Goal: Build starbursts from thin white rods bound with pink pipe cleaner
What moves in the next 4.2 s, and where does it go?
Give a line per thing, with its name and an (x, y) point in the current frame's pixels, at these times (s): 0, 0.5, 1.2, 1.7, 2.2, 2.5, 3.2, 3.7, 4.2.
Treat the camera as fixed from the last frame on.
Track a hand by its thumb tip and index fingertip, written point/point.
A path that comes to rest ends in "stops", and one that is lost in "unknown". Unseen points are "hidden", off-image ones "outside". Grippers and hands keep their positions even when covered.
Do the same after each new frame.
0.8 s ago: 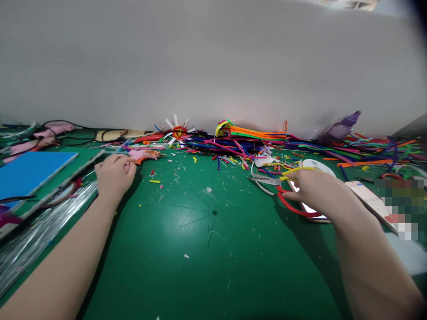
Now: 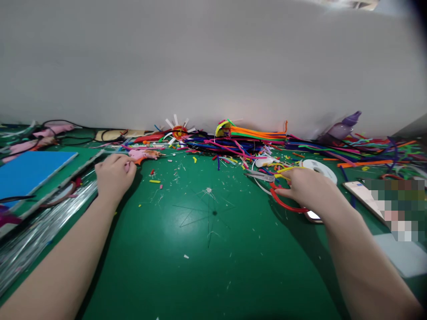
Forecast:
scissors with red and yellow handles: (276, 181) (283, 183) (274, 179) (266, 169) (253, 179) (250, 181) (249, 183) (254, 180) (253, 179)
right hand: (280, 188)/(289, 185) (286, 188)/(293, 185) (275, 183)/(285, 182) (265, 170)/(274, 165) (253, 183)/(261, 177) (250, 186)/(260, 184) (248, 188)/(259, 189) (255, 182)/(262, 181) (258, 178)/(258, 174)

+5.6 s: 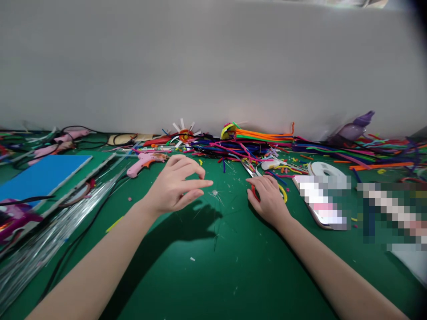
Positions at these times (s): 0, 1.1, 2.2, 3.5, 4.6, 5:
left hand: (202, 192)/(213, 186) (210, 201)/(219, 192) (205, 196)/(215, 191) (207, 185)/(206, 185) (179, 170)/(179, 171) (195, 185)/(196, 185)
right hand: (250, 190)/(247, 182) (249, 192)/(243, 183) (249, 193)/(243, 183) (249, 193)/(244, 183) (261, 181)/(261, 174) (261, 183)/(259, 176)

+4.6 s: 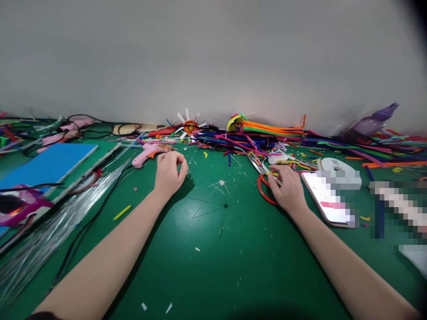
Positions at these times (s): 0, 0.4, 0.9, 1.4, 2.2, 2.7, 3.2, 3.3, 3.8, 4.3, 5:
left hand: (185, 162)/(185, 162) (201, 177)/(202, 178) (214, 184)/(220, 180) (218, 183)/(221, 180) (217, 182)/(220, 183) (215, 184)/(221, 184) (205, 192)/(209, 176) (203, 193)/(207, 177) (189, 177)/(189, 181) (180, 197)/(189, 203) (199, 199)/(197, 186)
right hand: (269, 176)/(269, 169) (268, 178)/(267, 170) (267, 178)/(265, 171) (266, 179)/(264, 171) (267, 179)/(263, 171) (267, 181)/(264, 172) (271, 180)/(265, 171) (272, 181)/(265, 171) (271, 182)/(264, 172) (259, 187)/(253, 183) (233, 177)/(227, 176)

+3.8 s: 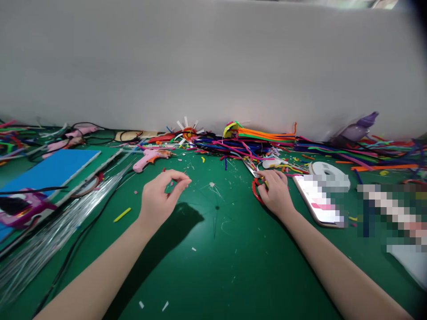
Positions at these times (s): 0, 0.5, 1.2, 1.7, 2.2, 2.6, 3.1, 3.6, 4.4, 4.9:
left hand: (186, 178)/(187, 182) (178, 196)/(187, 202) (196, 199)/(194, 187) (199, 202)/(199, 200) (194, 199)/(195, 200) (188, 197)/(189, 196) (186, 202)/(190, 198) (198, 209)/(211, 195) (189, 208)/(210, 189) (186, 209)/(211, 190)
right hand: (263, 184)/(256, 175) (251, 188)/(245, 184) (226, 178)/(221, 177) (221, 185)/(217, 183) (220, 188)/(216, 187) (220, 194)/(214, 191) (225, 190)/(220, 189) (228, 187)/(223, 186) (223, 195)/(217, 193) (224, 197)/(216, 183)

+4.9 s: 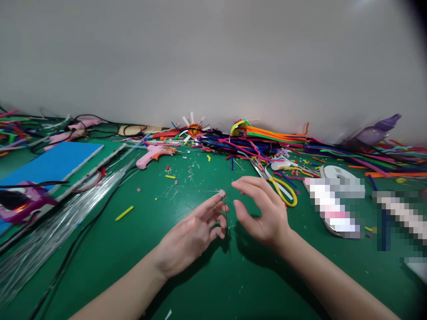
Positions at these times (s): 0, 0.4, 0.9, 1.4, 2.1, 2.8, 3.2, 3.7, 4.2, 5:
starburst of thin white rods: (222, 194) (222, 196) (216, 202) (227, 204) (228, 201) (232, 204) (238, 195) (248, 191) (259, 197) (251, 190)
left hand: (196, 216)/(222, 195) (194, 216)/(220, 199) (209, 214)/(217, 205) (224, 217)/(228, 210) (222, 216)/(224, 205) (224, 216)/(227, 213) (208, 210)/(214, 211) (192, 207)/(194, 238) (226, 234)/(236, 232) (240, 210)/(256, 222)
right hand: (237, 203)/(230, 188) (233, 214)/(223, 199) (237, 216)/(225, 198) (241, 207)/(237, 206) (244, 214)/(235, 209) (243, 213)/(238, 212) (250, 203)/(246, 202) (258, 195)/(256, 194) (267, 201)/(271, 201) (261, 194)/(259, 195)

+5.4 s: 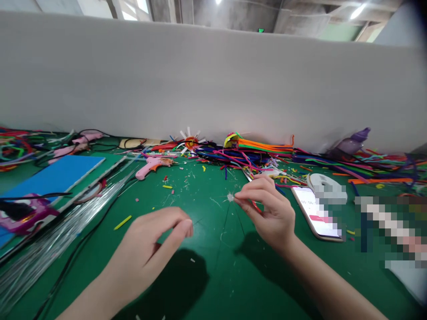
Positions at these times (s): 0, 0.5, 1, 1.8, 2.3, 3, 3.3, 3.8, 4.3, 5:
starburst of thin white rods: (230, 197) (229, 205) (222, 208) (226, 204) (227, 207) (229, 209) (227, 201) stops
left hand: (188, 227)/(191, 241) (210, 212)/(210, 211) (215, 208)/(215, 207) (218, 208)/(222, 207) (219, 208)/(225, 209) (221, 208)/(228, 210) (221, 204)/(224, 204) (222, 204)/(224, 205) (220, 205)/(225, 206) (213, 198)/(215, 198)
right hand: (239, 200)/(235, 199) (236, 206)/(234, 205) (232, 208)/(229, 208) (234, 205)/(229, 204) (235, 205)/(228, 205) (236, 207)/(230, 209) (236, 204)/(229, 202) (231, 208)/(227, 200) stops

